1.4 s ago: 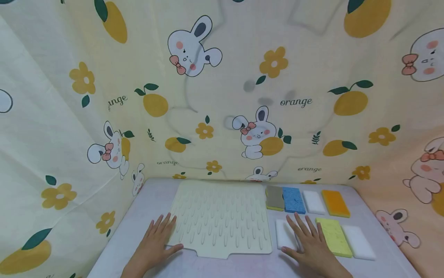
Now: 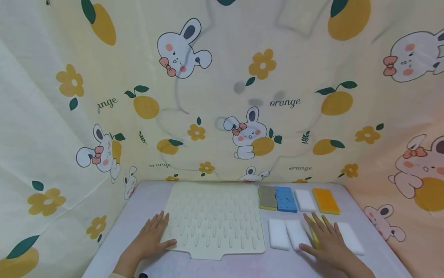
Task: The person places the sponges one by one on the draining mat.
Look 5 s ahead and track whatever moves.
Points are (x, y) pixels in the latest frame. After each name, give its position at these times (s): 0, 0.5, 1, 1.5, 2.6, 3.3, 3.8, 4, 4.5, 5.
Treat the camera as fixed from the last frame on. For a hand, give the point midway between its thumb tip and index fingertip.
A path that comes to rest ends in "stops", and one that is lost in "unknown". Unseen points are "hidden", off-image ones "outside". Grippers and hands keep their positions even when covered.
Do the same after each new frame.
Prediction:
white sponge: (350, 238) (350, 238) (350, 238) (350, 238) (350, 238) (346, 236) (348, 233) (348, 233) (335, 230) (319, 225)
right hand: (304, 230) (314, 228) (326, 225) (337, 227) (347, 237) (345, 237) (348, 232) (347, 230) (335, 227) (320, 224)

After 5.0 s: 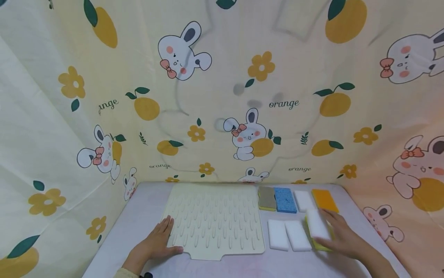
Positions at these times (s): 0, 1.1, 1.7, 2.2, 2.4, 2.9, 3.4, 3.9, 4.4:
white sponge: (318, 225) (277, 217) (256, 210) (242, 208) (237, 206) (225, 201) (217, 197) (208, 194) (197, 193)
right hand: (319, 224) (278, 214) (259, 209) (245, 206) (240, 205) (229, 200) (220, 196) (211, 193) (201, 193)

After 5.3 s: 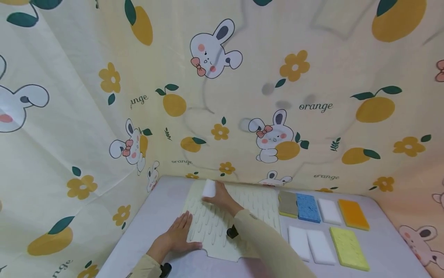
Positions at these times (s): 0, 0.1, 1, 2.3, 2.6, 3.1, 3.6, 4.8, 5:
right hand: (213, 188) (212, 188) (213, 189) (223, 188) (230, 190) (244, 198) (263, 210) (320, 231) (331, 232)

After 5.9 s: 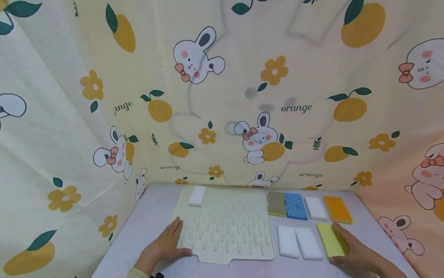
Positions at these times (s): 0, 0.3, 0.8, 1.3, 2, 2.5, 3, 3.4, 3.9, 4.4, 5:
yellow-green sponge: (332, 240) (332, 240) (332, 240) (334, 240) (325, 228) (304, 223) (285, 217) (271, 215) (256, 212) (243, 208) (231, 203)
right hand: (333, 240) (335, 239) (335, 240) (337, 241) (327, 227) (307, 223) (288, 218) (275, 215) (261, 212) (248, 208) (236, 203)

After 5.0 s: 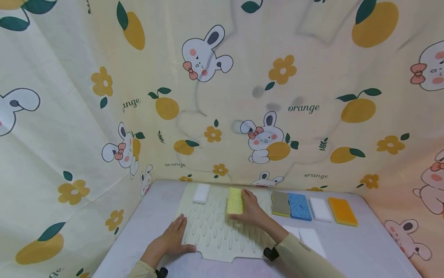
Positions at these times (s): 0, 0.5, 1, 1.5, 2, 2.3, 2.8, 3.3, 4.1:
yellow-green sponge: (235, 202) (228, 199) (224, 195) stops
right hand: (240, 202) (233, 198) (228, 196) (225, 194) (223, 194) (224, 194) (226, 196) (233, 197) (254, 200)

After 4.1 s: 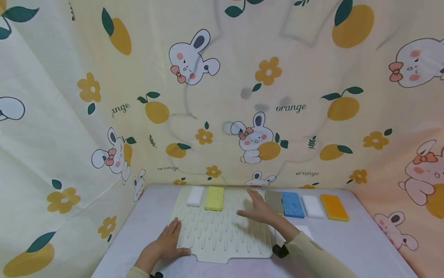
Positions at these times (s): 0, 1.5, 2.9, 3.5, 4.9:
right hand: (247, 200) (286, 207) (333, 209) (339, 211) (343, 213)

